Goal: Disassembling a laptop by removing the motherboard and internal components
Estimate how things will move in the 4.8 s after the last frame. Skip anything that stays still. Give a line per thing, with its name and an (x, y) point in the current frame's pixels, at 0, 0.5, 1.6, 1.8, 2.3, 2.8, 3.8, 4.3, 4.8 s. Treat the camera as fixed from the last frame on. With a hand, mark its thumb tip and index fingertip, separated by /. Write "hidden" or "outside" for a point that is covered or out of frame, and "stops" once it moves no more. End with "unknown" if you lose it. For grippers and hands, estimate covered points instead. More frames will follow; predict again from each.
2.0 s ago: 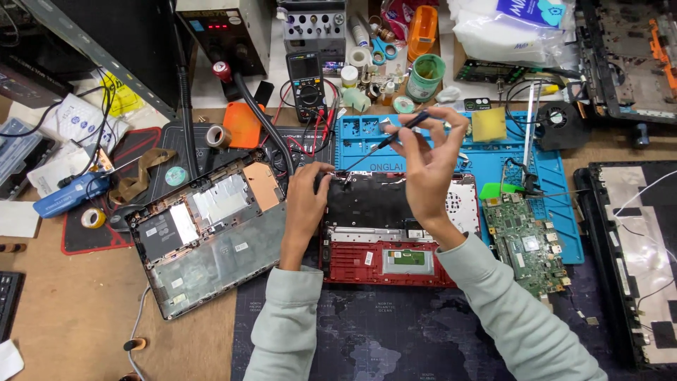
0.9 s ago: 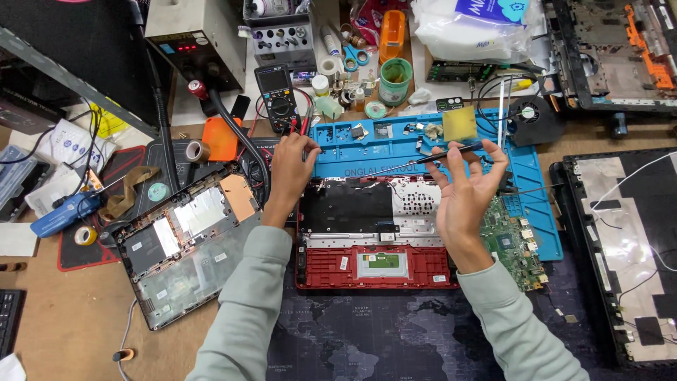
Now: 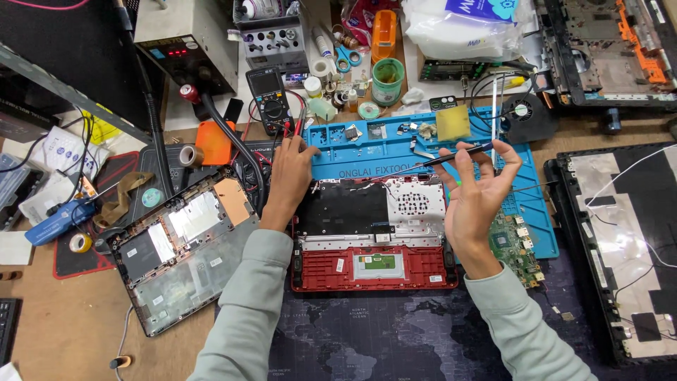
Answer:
dark precision screwdriver: (436, 161) (419, 160) (274, 172) (272, 172) (272, 172) (266, 168) (268, 169) (271, 160) (263, 167)
left hand: (306, 157)/(317, 157) (289, 170)/(302, 167) (278, 185)/(285, 180) (277, 185)/(285, 179) (278, 186)/(286, 178) (276, 187)/(281, 175) (286, 177)/(288, 171) (284, 177)/(285, 176) (282, 170)/(276, 167)
right hand: (464, 151)/(495, 143) (446, 146)/(480, 138) (280, 163)/(280, 145) (278, 166)/(276, 148) (278, 166)/(277, 149) (260, 173)/(267, 156) (264, 158)/(262, 147) (262, 164)/(269, 149) (257, 175)/(260, 156)

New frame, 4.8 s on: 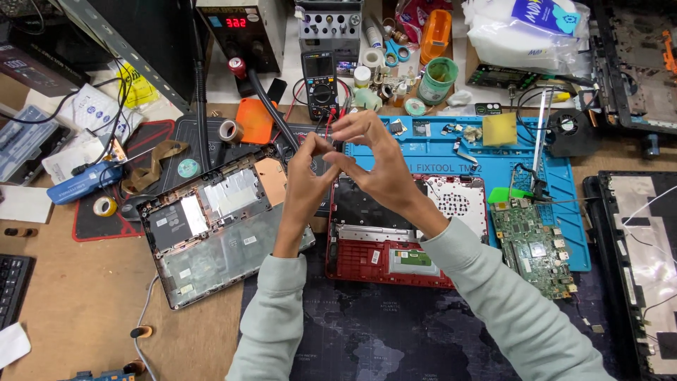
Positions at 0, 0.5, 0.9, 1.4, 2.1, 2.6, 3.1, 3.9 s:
dark precision screwdriver: (338, 147) (341, 146) (339, 148) (401, 142) (448, 147) (493, 146) (496, 146) (422, 176)
left hand: (343, 155)/(336, 151) (356, 167)/(342, 154) (358, 173)/(336, 156) (329, 159)/(334, 157) (371, 159)/(372, 158) (364, 140)/(367, 136) (348, 135)/(357, 132) (336, 199)/(342, 197)
right hand: (329, 155)/(339, 136) (339, 152)/(340, 135) (342, 155)/(344, 136) (415, 135)/(447, 114) (479, 138)/(513, 128) (519, 140)/(559, 131) (522, 140)/(564, 132) (429, 189)/(421, 154)

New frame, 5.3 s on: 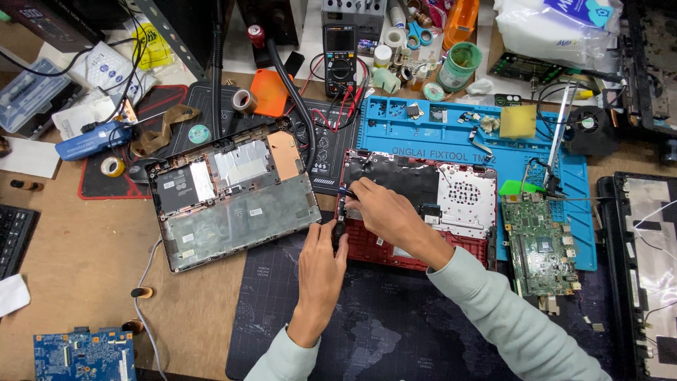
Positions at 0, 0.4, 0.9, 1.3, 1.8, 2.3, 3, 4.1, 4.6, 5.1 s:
dark precision screwdriver: (348, 195) (353, 191) (352, 197) (355, 200) (389, 192) (415, 213) (422, 212) (432, 226) (469, 214) (486, 224)
small black laptop speaker: (338, 229) (340, 225) (341, 225) (343, 222) (358, 223) (360, 214) (372, 216) (394, 202) (392, 195) (390, 194)
left hand: (344, 236)/(335, 219) (343, 235)/(337, 228) (344, 233)/(339, 225) (345, 230)/(341, 218) (359, 228)/(359, 219) (366, 226)/(368, 222) (379, 220)/(382, 227) (408, 209)/(410, 206) (400, 196)/(404, 194) (407, 203)/(403, 186)
right hand: (353, 204)/(356, 199) (351, 200)/(358, 199) (353, 207)/(354, 198) (360, 208)/(358, 202) (389, 199)/(386, 193) (414, 220)/(410, 219) (420, 217)/(416, 218) (432, 237)/(423, 237) (459, 220)/(456, 217) (480, 229)/(474, 229)

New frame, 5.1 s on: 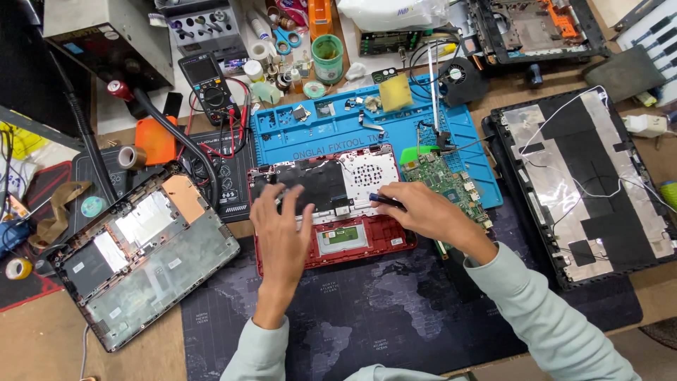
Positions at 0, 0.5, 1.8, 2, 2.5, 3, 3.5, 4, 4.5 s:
dark precision screwdriver: (385, 200) (392, 201) (390, 206) (391, 205) (422, 195) (418, 197) (414, 190) (410, 198) (401, 192)
small black laptop speaker: hidden hidden hidden hidden (408, 218) (408, 218) (408, 218) (401, 219) (394, 219)
left hand: (311, 205)/(301, 191) (352, 223)/(354, 223) (332, 230)/(344, 216) (352, 227)/(354, 214) (373, 220)/(371, 220) (391, 219)/(385, 219) (394, 212)/(393, 217) (397, 214)/(396, 216) (288, 206)/(292, 196)
right hand: (380, 206)/(377, 207) (388, 209)/(384, 208) (383, 212)/(383, 212) (386, 214)/(383, 212) (420, 200)/(412, 193) (417, 202)/(407, 192) (407, 196)/(408, 194) (399, 206)/(400, 201) (380, 201)/(379, 198)

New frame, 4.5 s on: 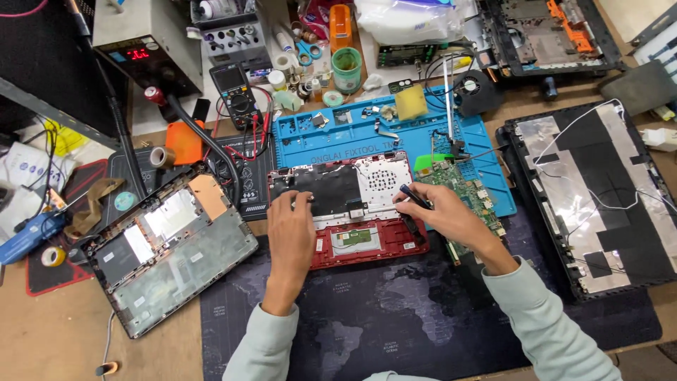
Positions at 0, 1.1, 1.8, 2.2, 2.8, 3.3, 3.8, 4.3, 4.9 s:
dark precision screwdriver: (416, 197) (409, 186) (426, 193) (430, 211) (447, 221) (483, 126) (488, 123) (358, 164) (279, 209)
small black laptop speaker: (293, 202) (358, 208) (393, 213) (389, 229) (428, 223) (475, 130) (470, 126) (335, 175) (275, 225)
small black laptop speaker: (408, 222) (383, 217) (401, 208) (399, 224) (437, 227) (484, 135) (478, 130) (342, 177) (279, 226)
left hand: (306, 207)/(310, 198) (356, 210)/(355, 193) (400, 227)/(394, 206) (395, 234)/(399, 211) (426, 235)/(437, 209) (436, 204)/(439, 179) (418, 197)/(419, 184) (328, 186)/(324, 166) (243, 221)/(246, 212)
right hand: (395, 204)/(394, 202) (388, 194)/(386, 184) (407, 201)/(408, 187) (418, 218)/(411, 196) (444, 233)/(439, 220) (479, 141)/(490, 141) (474, 138)/(487, 138) (352, 183)/(352, 174) (289, 218)/(276, 210)

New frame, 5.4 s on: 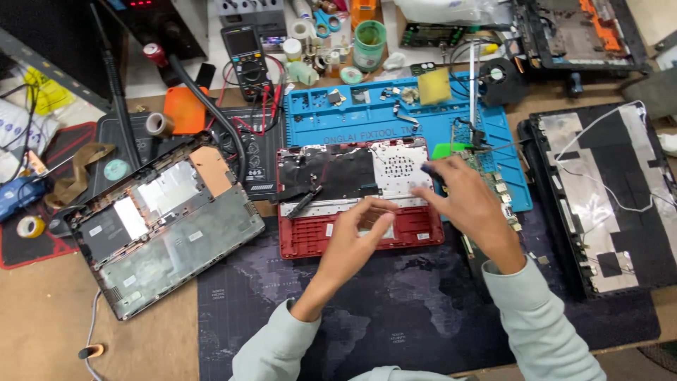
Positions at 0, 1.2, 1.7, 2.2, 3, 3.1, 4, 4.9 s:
dark precision screwdriver: (434, 174) (531, 195) (537, 187) (527, 190) (518, 199) (520, 194) (457, 178) (223, 186)
green laptop motherboard: (492, 203) (484, 205) (488, 184) (473, 201) stops
flat black laptop battery: (518, 270) (518, 270) (443, 216) (418, 228) (417, 222) (412, 220) (295, 215) (176, 235)
copper heatsink plate: hidden hidden (444, 195) (414, 204) (485, 171) (488, 175) hidden (420, 191)
left hand: (392, 216)/(399, 206) (488, 219)/(460, 210) (410, 195)/(412, 205) (380, 196)/(382, 204) (391, 193)/(389, 202) (376, 188)/(379, 198) (274, 193)/(328, 188) (198, 256)/(178, 207)
right hand: (416, 189)/(424, 168) (507, 200)/(510, 189) (518, 185)/(515, 196) (499, 201)/(511, 188) (483, 205)/(486, 200) (486, 202)/(495, 198) (428, 187)/(437, 179) (217, 211)/(203, 181)

